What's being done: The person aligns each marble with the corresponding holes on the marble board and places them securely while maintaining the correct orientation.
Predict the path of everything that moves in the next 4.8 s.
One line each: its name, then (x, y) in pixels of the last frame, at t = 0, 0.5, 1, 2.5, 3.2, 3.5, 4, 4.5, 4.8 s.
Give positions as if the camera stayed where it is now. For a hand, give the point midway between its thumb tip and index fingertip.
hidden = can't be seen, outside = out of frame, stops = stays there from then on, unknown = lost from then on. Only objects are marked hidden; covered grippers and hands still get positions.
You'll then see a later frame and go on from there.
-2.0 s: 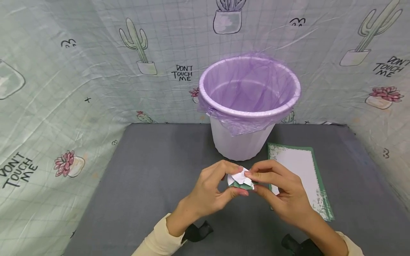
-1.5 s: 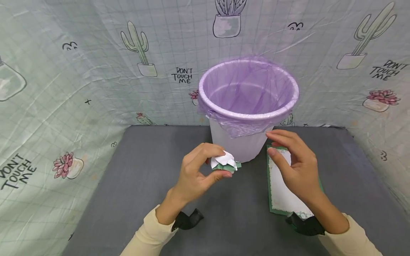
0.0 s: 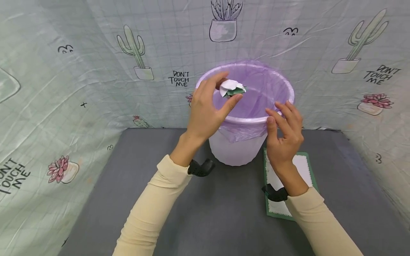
white paper with green floral border: (296, 178) (296, 178) (296, 178) (296, 178) (296, 178) (288, 181) (287, 180) (283, 186) (278, 192)
left hand: (234, 86) (240, 80) (237, 125) (273, 207) (273, 207) (274, 209) (272, 207) (266, 209) (256, 211)
right hand: (268, 113) (269, 114) (268, 117) (302, 195) (303, 205) (304, 205) (309, 202) stops

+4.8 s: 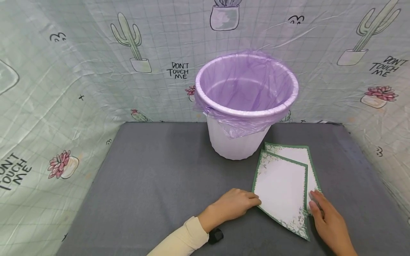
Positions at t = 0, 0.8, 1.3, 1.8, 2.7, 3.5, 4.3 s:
white paper with green floral border: (282, 191) (253, 208) (242, 204) (244, 202) (238, 187) (230, 193) (236, 199)
left hand: (256, 205) (227, 216) (215, 203) (208, 197) (200, 188) (220, 185) (216, 183)
right hand: (312, 197) (280, 185) (269, 182) (278, 180) unknown

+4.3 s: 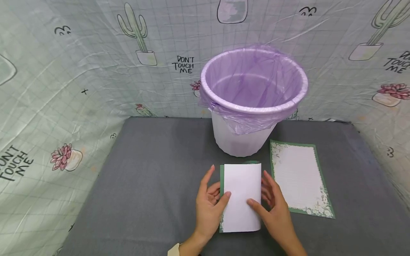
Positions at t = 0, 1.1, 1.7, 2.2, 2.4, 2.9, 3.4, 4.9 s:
white paper with green floral border: (242, 198) (238, 212) (243, 203) (246, 184) (252, 187) (254, 194) (253, 200) (245, 206)
left hand: (220, 181) (234, 184) (244, 198) (238, 191) (239, 192) (235, 195) (237, 196) (241, 185)
right hand: (256, 187) (251, 195) (260, 190) (265, 183) (269, 180) (267, 184) (263, 191) (254, 194)

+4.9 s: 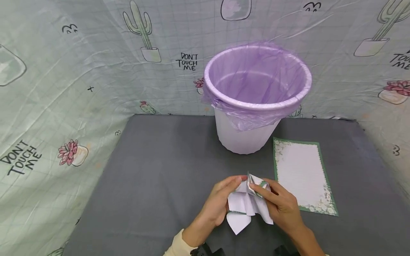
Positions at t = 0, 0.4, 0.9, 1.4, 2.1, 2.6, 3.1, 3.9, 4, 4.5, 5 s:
white paper with green floral border: (247, 202) (244, 198) (243, 197) (247, 198) (252, 208) (252, 208) (252, 206) (236, 200) (237, 203) (243, 208) (240, 202)
left hand: (244, 181) (245, 176) (245, 179) (245, 184) (245, 194) (247, 195) (246, 193) (228, 185) (231, 187) (240, 190) (245, 202)
right hand: (256, 190) (242, 201) (239, 208) (254, 187) (251, 195) (251, 194) (251, 192) (238, 212) (238, 214) (244, 206) (244, 203)

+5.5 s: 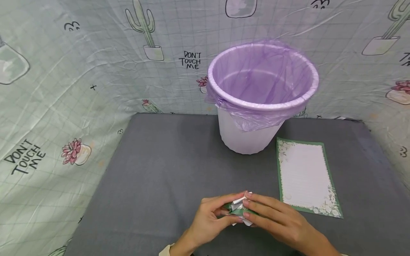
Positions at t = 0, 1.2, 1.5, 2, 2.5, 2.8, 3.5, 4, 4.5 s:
white paper with green floral border: (240, 209) (241, 215) (241, 231) (239, 241) (237, 237) (235, 228) (246, 205) (249, 205) (252, 208)
left hand: (242, 209) (241, 214) (242, 230) (237, 236) (238, 235) (234, 226) (237, 208) (245, 208) (247, 209)
right hand: (250, 222) (250, 222) (255, 232) (249, 248) (253, 243) (245, 238) (250, 214) stops

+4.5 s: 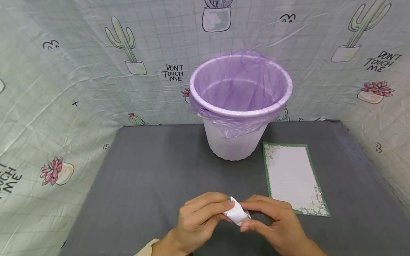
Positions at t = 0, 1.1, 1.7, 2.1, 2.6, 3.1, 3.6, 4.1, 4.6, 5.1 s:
white paper with green floral border: (237, 212) (237, 215) (241, 208) (242, 206) (241, 201) (243, 194) (231, 195) (240, 201) (244, 217) (241, 244)
right hand: (238, 220) (235, 219) (239, 215) (241, 213) (237, 205) (239, 197) (230, 195) (239, 201) (246, 218) (244, 242)

